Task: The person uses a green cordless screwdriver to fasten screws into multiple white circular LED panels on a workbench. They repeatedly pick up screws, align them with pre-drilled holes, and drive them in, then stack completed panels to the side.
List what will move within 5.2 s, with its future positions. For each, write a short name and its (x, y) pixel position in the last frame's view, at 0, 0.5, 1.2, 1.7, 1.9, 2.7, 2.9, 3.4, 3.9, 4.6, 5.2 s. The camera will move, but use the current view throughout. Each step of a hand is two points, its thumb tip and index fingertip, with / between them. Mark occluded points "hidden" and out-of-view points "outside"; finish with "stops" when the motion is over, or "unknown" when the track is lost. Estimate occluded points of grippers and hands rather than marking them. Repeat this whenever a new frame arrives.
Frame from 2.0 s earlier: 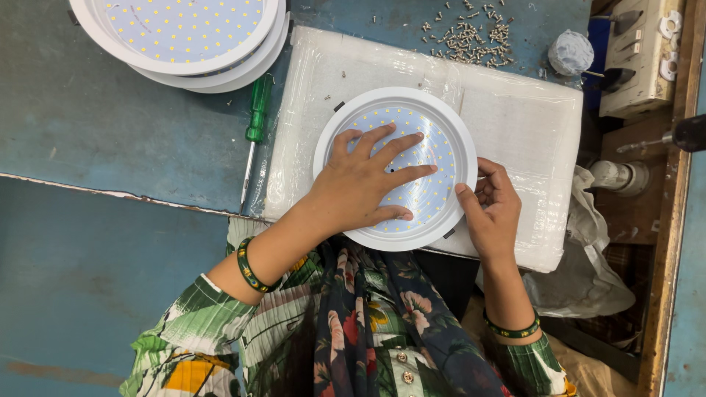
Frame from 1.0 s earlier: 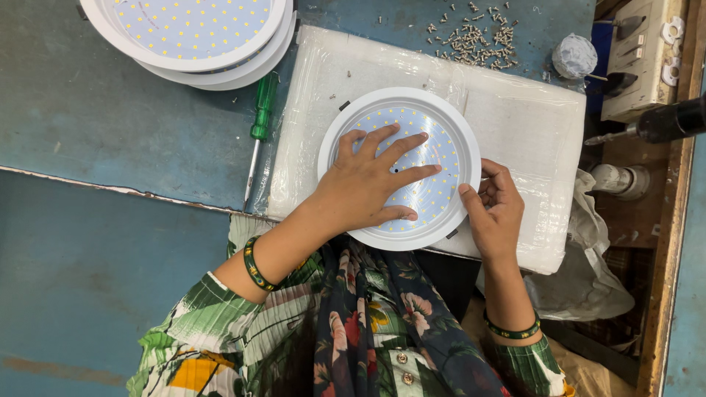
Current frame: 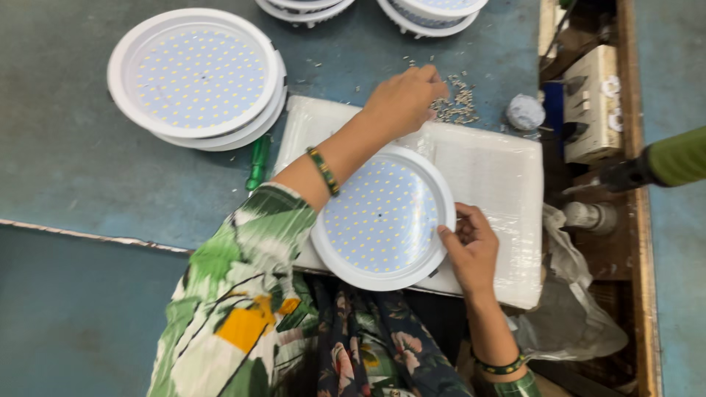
green electric screwdriver: (667, 162) (667, 162) (667, 162) (660, 166) (646, 178) (643, 229) (638, 227) (626, 220) (598, 204) (590, 206) (594, 171)
white round LED panel: (382, 216) (378, 215) (389, 192) stops
small metal screw: hidden hidden hidden hidden hidden hidden hidden (371, 197) (413, 237) (414, 239) (428, 209)
left hand: (429, 119)/(443, 98) (418, 97)/(422, 93) (320, 125)/(328, 120) (352, 160)/(355, 155) (356, 171)/(368, 165) (336, 120)/(341, 119) (346, 126)/(340, 120) (373, 202)/(369, 196) (405, 242)/(400, 205) (407, 243)/(407, 203) (410, 266)/(413, 194)
right hand: (441, 228)/(448, 207) (436, 226)/(443, 205) (622, 216)/(658, 198) (630, 150)/(681, 98) (634, 166)/(687, 116) (653, 242)/outside (672, 235)/(699, 203) outside/(662, 195) outside/(647, 167) outside/(639, 169) outside/(605, 141)

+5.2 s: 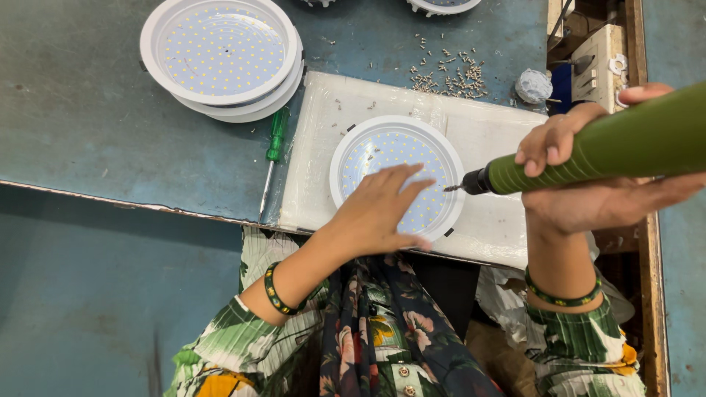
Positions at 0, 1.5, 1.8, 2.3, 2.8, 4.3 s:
green electric screwdriver: (601, 149) (576, 110) (575, 111) (615, 122) (612, 141) (591, 145)
small metal screw: (447, 190) (441, 168) (441, 169) hidden hidden hidden
small metal screw: hidden hidden hidden hidden (383, 174) (396, 183)
left hand: (428, 247)/(431, 179) (419, 250)/(429, 190) (419, 248)/(428, 190) (432, 241)/(431, 186) (370, 156)/(372, 156) (390, 190)/(387, 182)
right hand: outside/(611, 121) (646, 142)/(537, 101) (636, 143)/(536, 104) outside/(584, 117) (705, 196)/(568, 142) outside/(560, 140)

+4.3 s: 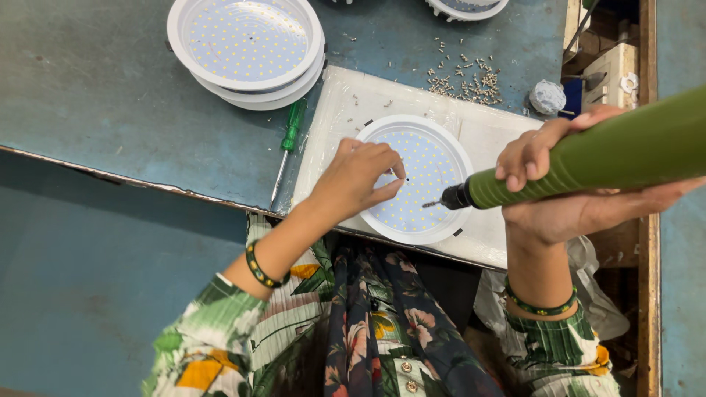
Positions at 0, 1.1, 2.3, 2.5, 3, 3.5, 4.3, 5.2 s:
green electric screwdriver: (596, 158) (570, 156) (491, 138) (481, 137) (472, 128) (435, 98) (436, 86) (565, 137)
small metal screw: (403, 180) (411, 195) (355, 173) (347, 174) (344, 176) (329, 173) (333, 180) hidden
left hand: (396, 186)/(395, 178) (403, 196)/(408, 175) (353, 186)/(346, 155) (353, 185)/(346, 154) (351, 187)/(345, 156) (350, 184)/(344, 157) (353, 191)/(344, 159) (388, 186)/(392, 184)
right hand: (705, 205)/(568, 150) (699, 187)/(570, 134) (583, 174)/(486, 113) (566, 174)/(471, 114) (544, 165)/(454, 112) (473, 137)/(396, 100) (473, 125)/(386, 105) (667, 188)/(529, 135)

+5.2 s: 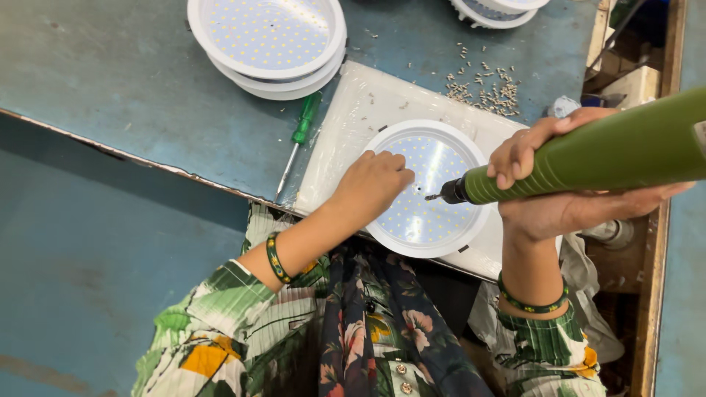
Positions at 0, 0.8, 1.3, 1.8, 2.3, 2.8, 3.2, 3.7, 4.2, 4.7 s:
green electric screwdriver: (596, 152) (629, 171) (630, 165) (618, 164) (607, 163) (598, 126) (580, 104) (573, 105) (587, 145) (607, 167)
small metal screw: hidden hidden (424, 178) (435, 192) (432, 191) (438, 157) (434, 136) hidden hidden hidden
left hand: (402, 185)/(406, 183) (413, 172)/(416, 169) (417, 180)/(421, 174) (427, 197)/(441, 168) (425, 194)/(439, 163) (421, 197)/(426, 159) (421, 194)/(422, 162) (421, 188)/(422, 162) (420, 193)/(430, 161) (427, 198)/(426, 193)
right hand: (695, 211)/(558, 147) outside/(581, 167) outside/(581, 160) outside/(599, 150) outside/(596, 145) (689, 176)/(595, 101) (647, 153)/(581, 77) (650, 150)/(576, 81) outside/(605, 117) outside/(618, 146)

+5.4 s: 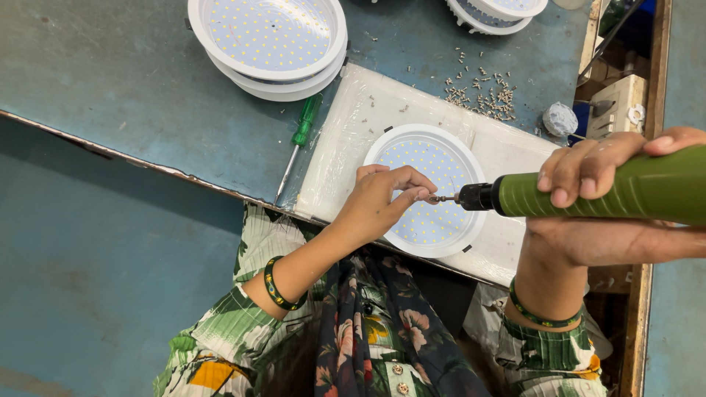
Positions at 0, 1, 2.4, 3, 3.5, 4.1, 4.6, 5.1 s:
green electric screwdriver: (607, 190) (606, 191) (582, 212) (568, 226) (546, 227) (544, 230) (579, 212) (602, 216)
small metal screw: (436, 200) (432, 200) (423, 221) (414, 228) hidden hidden hidden hidden
left hand: (430, 190)/(434, 189) (425, 201)/(431, 197) (417, 221)/(435, 188) (399, 260)/(417, 207) (380, 229)/(383, 227) (380, 232)/(382, 229) (393, 194)/(394, 178) (388, 183)/(394, 175)
right hand: outside/(637, 167) outside/(638, 169) (684, 264)/(573, 192) (647, 279)/(541, 207) (634, 290)/(523, 211) (631, 287)/(513, 215) (699, 271)/(588, 191) outside/(600, 196)

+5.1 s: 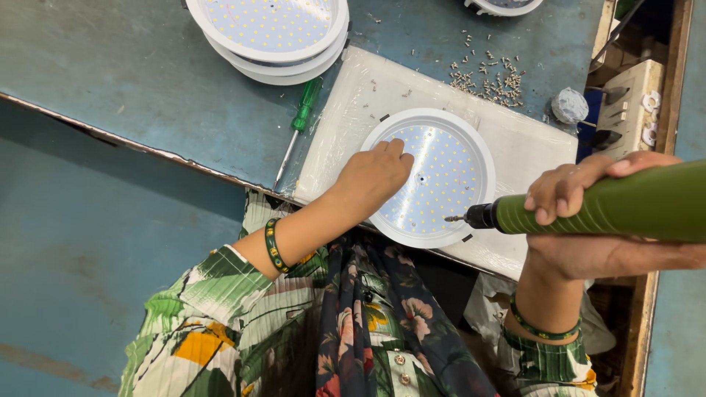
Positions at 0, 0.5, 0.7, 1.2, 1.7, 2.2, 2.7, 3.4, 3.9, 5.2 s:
green electric screwdriver: (607, 207) (605, 197) (604, 195) (598, 190) (598, 188) (595, 180) (585, 84) (569, 76) (557, 60) (544, 82)
small metal screw: hidden (419, 181) (428, 196) (432, 197) (431, 198) (430, 193) (439, 140) (437, 137) (437, 133) (436, 130)
left hand: (389, 175)/(395, 167) (415, 186)/(424, 182) (422, 192)/(431, 190) (422, 193)/(431, 191) (420, 196)/(428, 195) (421, 193)/(431, 173) (432, 143)/(448, 103) (430, 136)/(447, 103) (423, 133)/(425, 123) (409, 138)/(425, 121)
right hand: outside/(605, 187) outside/(601, 180) outside/(623, 170) outside/(621, 163) outside/(616, 162) outside/(606, 156) (644, 130)/(567, 66) (630, 122)/(555, 61) (612, 99)/(531, 51) (631, 110)/(529, 68)

